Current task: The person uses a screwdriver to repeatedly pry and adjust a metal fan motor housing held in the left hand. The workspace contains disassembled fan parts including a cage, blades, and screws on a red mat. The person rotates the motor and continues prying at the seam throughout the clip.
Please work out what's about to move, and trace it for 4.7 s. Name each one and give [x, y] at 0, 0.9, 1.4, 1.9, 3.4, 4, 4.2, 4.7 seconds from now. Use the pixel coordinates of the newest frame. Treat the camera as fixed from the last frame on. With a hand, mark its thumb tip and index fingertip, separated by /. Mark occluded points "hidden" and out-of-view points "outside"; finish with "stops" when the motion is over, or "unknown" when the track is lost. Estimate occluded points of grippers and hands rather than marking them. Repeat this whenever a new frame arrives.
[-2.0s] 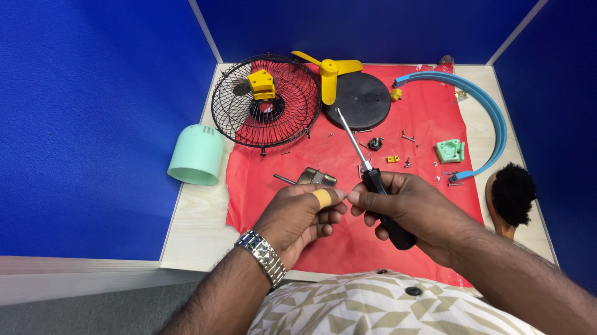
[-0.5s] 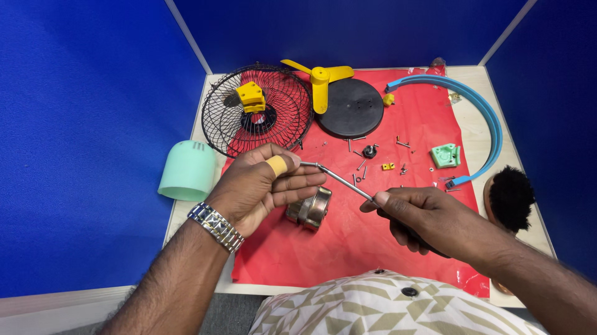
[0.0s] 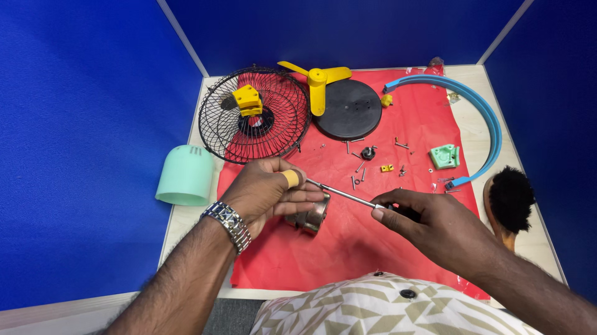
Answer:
black-handled screwdriver: [384, 209] [386, 220] [386, 222] [385, 220] [337, 167] [335, 176] [333, 176] [328, 171]
long silver screw: [312, 182] [329, 194] [328, 195] [330, 192] hidden hidden hidden hidden
left hand: [300, 174]/[299, 179] [314, 191]/[317, 188] [311, 191]/[310, 186] [299, 189]/[315, 181] [278, 196]/[282, 190] [292, 187]/[295, 183] [294, 185]/[294, 184] [297, 186]/[301, 187]
right hand: [377, 216]/[382, 212] [377, 222]/[380, 221] [377, 224]/[379, 221] [377, 224]/[380, 219] [328, 179]/[338, 182] [331, 192]/[335, 192] [326, 191]/[335, 193] [322, 192]/[330, 186]

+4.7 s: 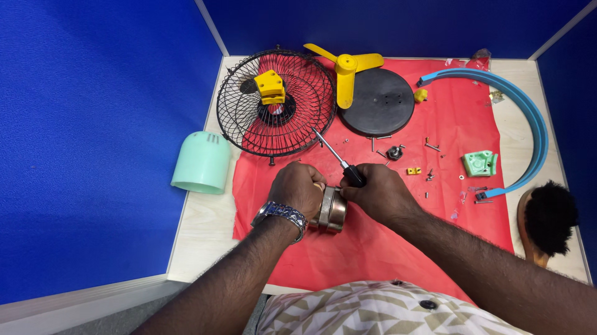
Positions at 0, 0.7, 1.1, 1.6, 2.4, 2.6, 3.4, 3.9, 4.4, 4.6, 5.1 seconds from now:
black-handled screwdriver: [351, 172] [350, 170] [350, 171] [349, 171] [352, 170] [353, 169] [353, 169] [351, 172] [378, 178] [401, 198] [395, 205]
metal fan motor: [326, 208] [326, 212] [325, 212] [326, 210] [327, 208] [326, 207] [326, 208] [326, 204] [319, 206] [315, 209] [315, 214]
long silver screw: hidden [334, 192] [334, 190] [334, 189] [336, 190] [335, 189] [334, 187] [325, 186] [316, 184] [311, 184] [307, 184]
left hand: [319, 184]/[322, 186] [321, 193]/[322, 187] [319, 192]/[318, 189] [319, 192]/[320, 191] [323, 189]/[322, 191] [323, 187]/[320, 188] [327, 201]/[320, 184] [344, 216]/[317, 185] [334, 208]/[302, 188] [332, 210]/[294, 185] [331, 211]/[293, 188]
right hand: [343, 193]/[351, 187] [342, 197]/[346, 184] [341, 197]/[347, 186] [341, 196]/[345, 185] [343, 193]/[346, 186] [343, 192]/[345, 184] [343, 192]/[345, 185] [340, 195]/[344, 186] [381, 203]/[380, 186] [422, 220]/[418, 194] [425, 235]/[414, 200]

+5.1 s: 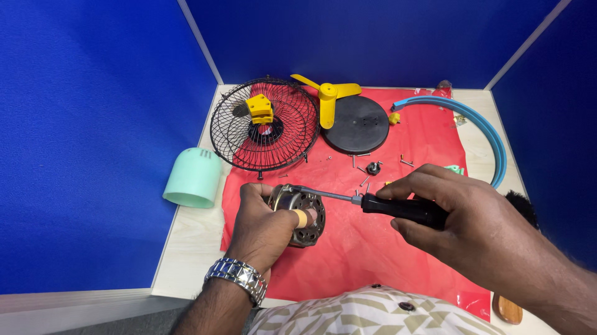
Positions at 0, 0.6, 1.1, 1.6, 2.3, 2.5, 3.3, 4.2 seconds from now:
black-handled screwdriver: [371, 203] [373, 196] [374, 205] [380, 208] [371, 200] [371, 196] [375, 192] [369, 190]
right hand: [399, 228]/[388, 198] [408, 220]/[389, 193] [399, 234]/[409, 199] [392, 229]/[395, 186] [396, 221]/[404, 185] [422, 210]/[428, 204] [410, 209]/[413, 176] [430, 192]/[429, 180]

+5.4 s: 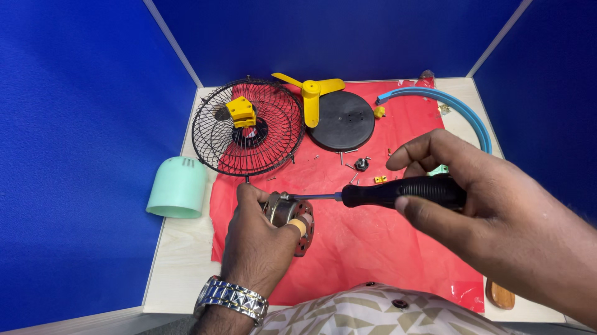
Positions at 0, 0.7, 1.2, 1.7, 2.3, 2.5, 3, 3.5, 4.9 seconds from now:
right hand: [396, 204]/[397, 166] [412, 197]/[415, 192] [401, 206]/[397, 188] [402, 215]/[393, 185] [402, 203]/[402, 187] [386, 213]/[386, 180] [394, 209]/[389, 182] [406, 213]/[393, 177] [411, 195]/[410, 182]

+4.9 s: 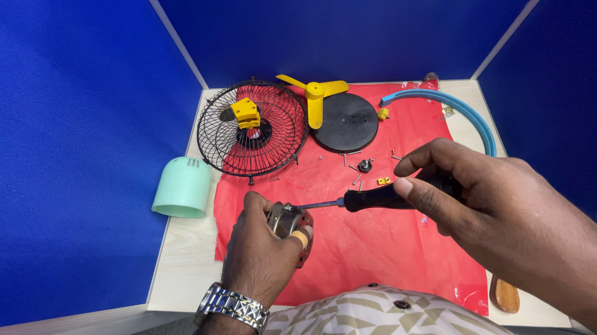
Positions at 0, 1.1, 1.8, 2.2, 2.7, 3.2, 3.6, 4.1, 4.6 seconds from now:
black-handled screwdriver: [357, 200] [359, 201] [362, 204] [359, 203] [361, 203] [360, 206] [361, 209] [358, 214] [367, 185]
metal fan motor: [290, 233] [294, 233] [292, 232] [291, 233] [294, 233] [294, 234] [294, 234] [294, 232] [312, 235]
long silver screw: [287, 207] [292, 207] [291, 206] [290, 207] [293, 206] [293, 208] [293, 207] [293, 205] [309, 203]
left hand: [309, 225]/[272, 209] [312, 227]/[274, 207] [311, 225]/[273, 208] [311, 224]/[275, 215] [314, 225]/[276, 207] [313, 227]/[276, 210] [314, 225]/[276, 207] [310, 225]/[275, 206] [329, 222]/[296, 212]
right hand: [415, 198]/[415, 185] [417, 201]/[416, 178] [406, 207]/[408, 189] [421, 211]/[419, 194] [416, 206]/[424, 196] [408, 210]/[411, 188] [406, 230]/[398, 185] [396, 242]/[389, 196] [429, 186]/[407, 143]

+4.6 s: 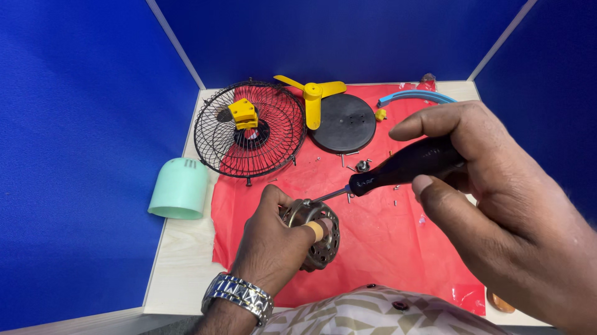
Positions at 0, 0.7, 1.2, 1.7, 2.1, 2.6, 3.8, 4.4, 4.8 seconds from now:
metal fan motor: [311, 234] [324, 238] [318, 242] [323, 242] [319, 239] [320, 242] stops
long silver screw: [308, 202] [319, 204] [313, 208] [319, 206] [315, 204] [316, 207] stops
left hand: [328, 221]/[295, 210] [338, 223]/[309, 212] [334, 225]/[302, 218] [337, 225]/[307, 218] [332, 222]/[305, 213] [336, 224]/[305, 217] stops
right hand: [426, 183]/[404, 141] [407, 188]/[417, 127] [420, 179]/[416, 116] [426, 175]/[446, 115] [431, 178]/[437, 136] [424, 185]/[460, 135] [425, 173]/[454, 138] [432, 182]/[453, 143] [435, 184]/[457, 143]

